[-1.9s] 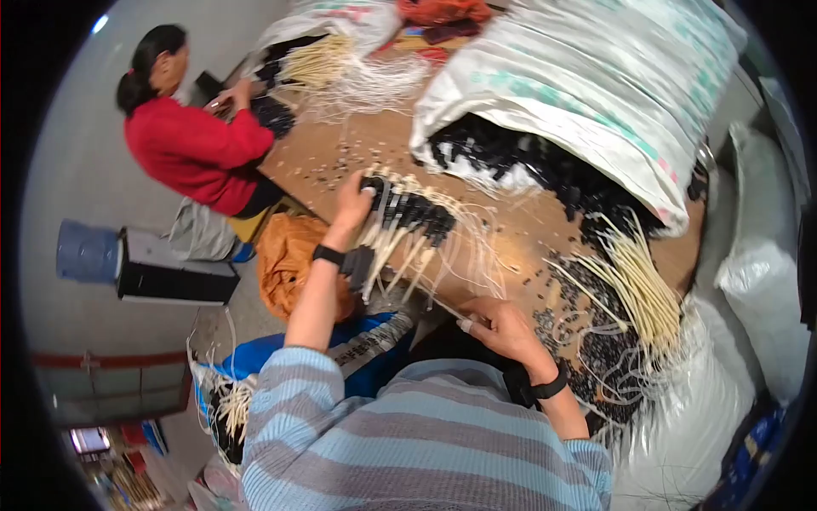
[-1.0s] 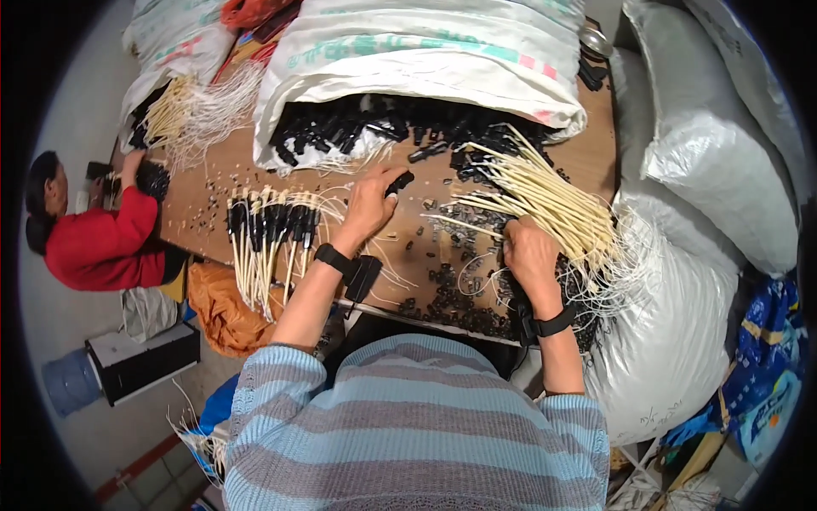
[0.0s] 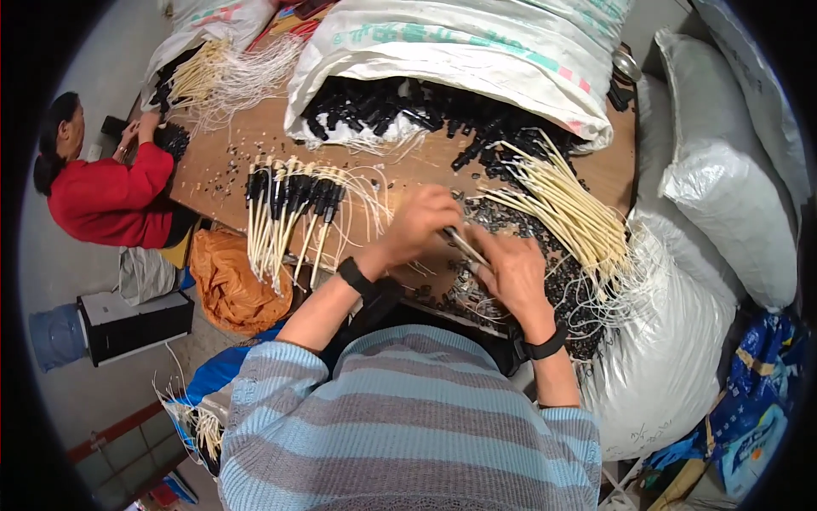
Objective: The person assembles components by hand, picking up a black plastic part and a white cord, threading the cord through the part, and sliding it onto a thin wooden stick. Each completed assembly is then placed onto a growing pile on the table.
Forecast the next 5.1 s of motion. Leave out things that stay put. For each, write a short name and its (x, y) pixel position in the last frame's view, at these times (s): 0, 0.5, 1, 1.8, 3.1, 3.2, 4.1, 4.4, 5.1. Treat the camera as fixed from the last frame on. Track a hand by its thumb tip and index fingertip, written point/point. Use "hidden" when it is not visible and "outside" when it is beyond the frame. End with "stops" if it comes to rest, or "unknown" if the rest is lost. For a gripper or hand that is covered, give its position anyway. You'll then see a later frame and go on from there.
black plastic tube part: (447, 234) (418, 206) (448, 225) (456, 252) hidden hidden hidden (321, 192) hidden
thin cream stick with white cord: (472, 253) (440, 197) (464, 220) (382, 239) (392, 230) (396, 231) (370, 236) (315, 246) hidden
left hand: (442, 219)/(459, 223) (420, 219)/(421, 211) (436, 229)/(451, 218) (438, 250)/(463, 231) (469, 237)/(480, 219) (466, 238)/(476, 224) (450, 249)/(456, 233) (314, 197)/(309, 184) (278, 187)/(263, 155)
right hand: (484, 256)/(478, 233) (579, 267)/(569, 269) (475, 251)/(474, 243) (469, 250)/(467, 239) (477, 242)/(474, 241) (477, 242)/(475, 241) (467, 247)/(474, 228) (460, 217)/(461, 194) (319, 218)/(338, 180)

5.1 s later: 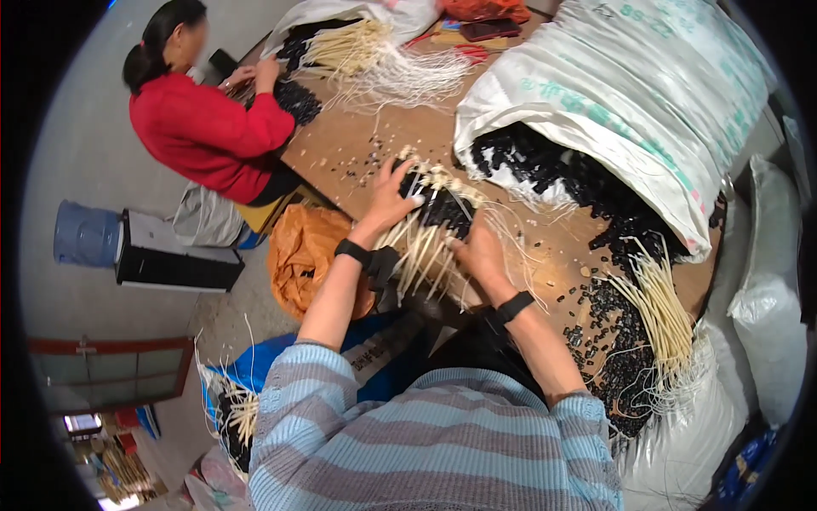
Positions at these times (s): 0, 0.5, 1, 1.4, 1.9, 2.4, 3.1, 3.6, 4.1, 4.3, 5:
black plastic tube part: hidden hidden hidden hidden hidden (545, 274) (551, 288) (538, 340) (558, 300) (561, 318) (555, 297)
thin cream stick with white cord: hidden hidden hidden (623, 308) (606, 300) (597, 310) (584, 307) (581, 311) (578, 319) (574, 331) (586, 313)
bunch of assembled sticks with black parts: (431, 220) (416, 213) stops
handful of black plastic tube parts: hidden (529, 174) (589, 244) (570, 233) stops
left hand: (415, 199)/(409, 162) (519, 188)/(535, 166) (559, 255)/(576, 241) (568, 289)/(592, 284) (556, 289)/(574, 279) (533, 271)/(546, 251) (546, 273)/(561, 273) (532, 339)/(553, 319) (552, 303)/(570, 292) (553, 310)/(572, 305) (548, 301)/(575, 290)
right hand: (448, 245)/(475, 216) (471, 294)/(475, 278) (620, 320)/(629, 308) (633, 337)/(640, 332) (617, 326)/(619, 316) (605, 337)/(604, 327) (593, 337)/(593, 323) (589, 340)/(589, 328) (590, 344)/(590, 328) (585, 346)/(590, 324) (603, 346)/(602, 335)

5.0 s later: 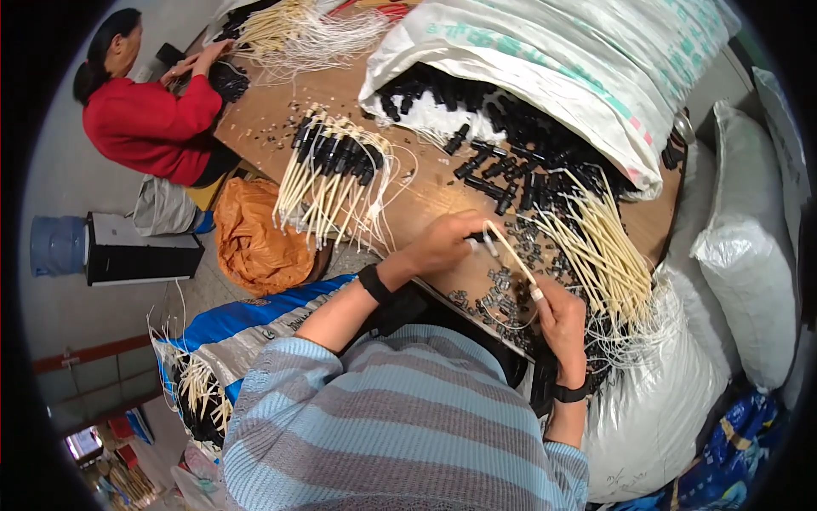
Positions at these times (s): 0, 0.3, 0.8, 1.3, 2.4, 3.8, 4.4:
black plastic tube part: (476, 238) (477, 242) (479, 246) (481, 249) (488, 276) (504, 281) (508, 290)
thin cream stick with white cord: (513, 254) (506, 267) (494, 259) (505, 243) (418, 249) (444, 245) (443, 249)
left hand: (468, 243)/(498, 229) (471, 243)/(495, 233) (490, 258)/(507, 252) (477, 257)/(488, 244) (477, 271)/(490, 267) (507, 259)/(520, 253) (507, 271)/(524, 267)
right hand: (538, 291)/(535, 279) (531, 296)/(530, 280) (540, 284)/(547, 276) (496, 280)/(498, 269) (499, 277)/(500, 263) (516, 269)/(512, 271) (509, 271)/(505, 269)

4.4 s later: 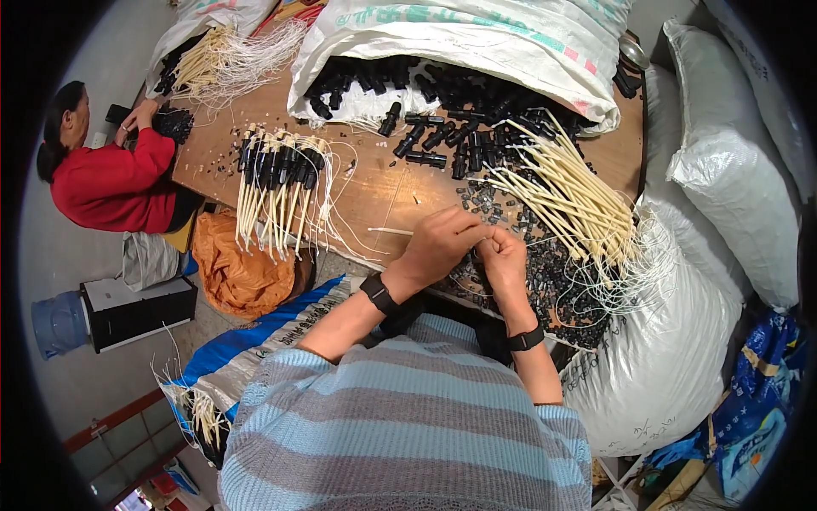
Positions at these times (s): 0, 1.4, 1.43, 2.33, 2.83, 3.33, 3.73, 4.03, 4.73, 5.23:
black plastic tube part: (476, 257) (466, 235) (469, 235) (359, 188) hidden hidden hidden hidden hidden hidden
thin cream stick with white cord: (400, 231) (390, 221) (392, 222) (332, 200) hidden hidden hidden hidden hidden hidden
black plastic tube part: (426, 158) (426, 158) (426, 158) (426, 158) (430, 160) (422, 183) (442, 216) (404, 192) (453, 225) (450, 236)
thin cream stick with white cord: hidden hidden hidden hidden hidden (483, 197) (481, 235) (416, 184) (428, 226) (414, 232)
left hand: (469, 238)/(485, 229) (457, 241)/(472, 225) (458, 242)/(471, 227) (355, 189)/(355, 179) (417, 171)/(428, 148) (420, 193)/(428, 179) (439, 216)/(447, 209) (412, 208)/(412, 196) (434, 230)/(457, 214) (448, 245)/(471, 227)
right hand: (474, 237)/(470, 236) (493, 251)/(486, 231) (491, 250)/(485, 230) (490, 215)/(491, 203) (551, 221)/(557, 215) (517, 234)/(517, 223) (497, 253)/(497, 246) (543, 237)/(540, 246) (483, 237)/(482, 229) (471, 243)/(470, 236)

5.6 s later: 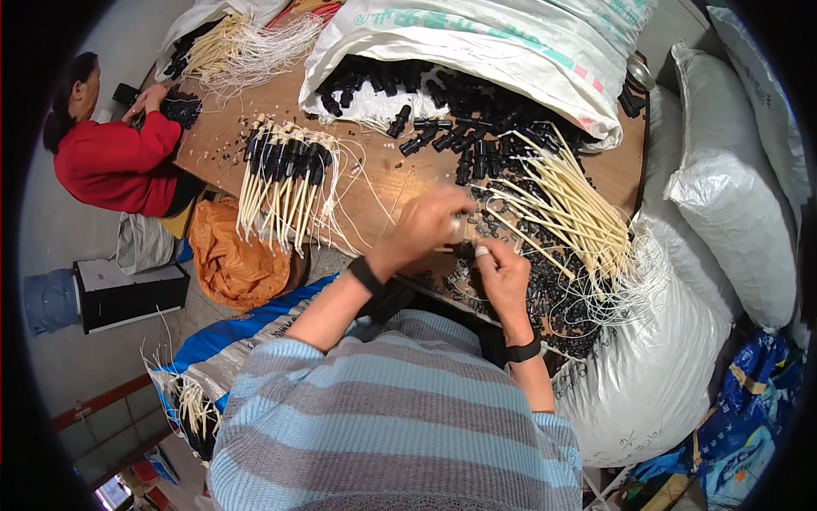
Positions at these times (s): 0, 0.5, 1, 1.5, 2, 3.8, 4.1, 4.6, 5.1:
thin cream stick with white cord: (442, 249) (445, 242) (399, 226) (393, 227) (384, 231) hidden hidden hidden hidden
black plastic tube part: hidden hidden hidden hidden hidden (428, 195) (440, 215) (443, 220) (447, 225)
thin cream stick with white cord: hidden hidden hidden hidden hidden (472, 215) (467, 233) (455, 233) (470, 210)
left hand: (457, 228)/(468, 221) (461, 224)/(467, 218) (467, 236)/(475, 223) (453, 223)/(462, 211) (453, 247)/(472, 235) (429, 203)/(441, 184) (439, 218)/(457, 193) (451, 234)/(472, 219) (445, 234)/(453, 219)
right hand: (481, 250)/(478, 242) (488, 239)/(484, 244) (478, 238)/(475, 233) (478, 242)/(475, 237) (479, 251)/(480, 238) (504, 250)/(498, 229) (493, 256)/(486, 240) (506, 245)/(507, 238) (465, 250)/(466, 239)

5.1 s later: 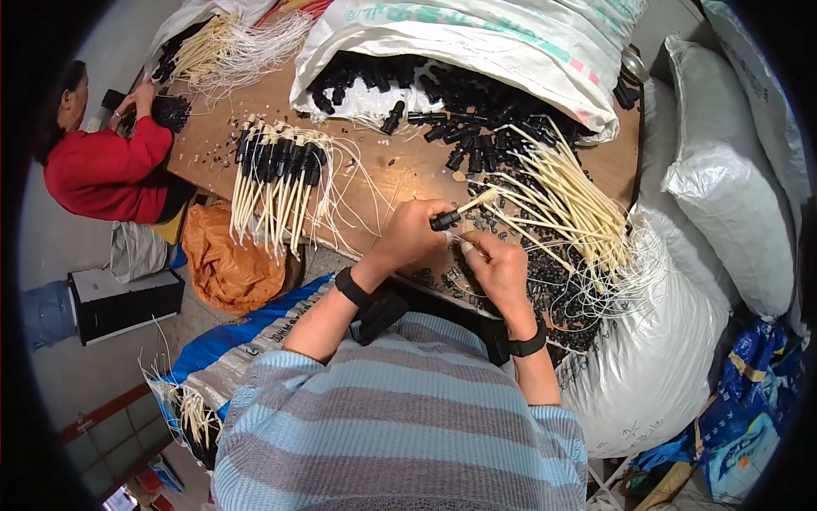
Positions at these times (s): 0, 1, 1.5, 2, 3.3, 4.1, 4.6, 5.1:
black plastic tube part: (444, 221) (453, 244) (452, 251) (467, 252) (467, 244) (374, 190) (315, 159) (334, 184)
thin cream stick with white cord: (467, 206) (395, 236) (373, 236) (429, 248) (397, 206) (391, 201) (307, 198) (316, 205)
left hand: (443, 231)/(451, 215) (437, 250)/(472, 228) (438, 245)/(452, 242) (439, 202)/(454, 186) (458, 226)/(467, 216) (457, 233)/(464, 230) (320, 170)/(311, 149) (435, 160)/(451, 154)
right hand: (464, 246)/(465, 235) (468, 249)/(461, 236) (461, 250)/(458, 239) (486, 253)/(482, 245) (480, 236)/(481, 227) (471, 244)/(474, 237) (439, 256)/(441, 240) (574, 231)/(579, 225)

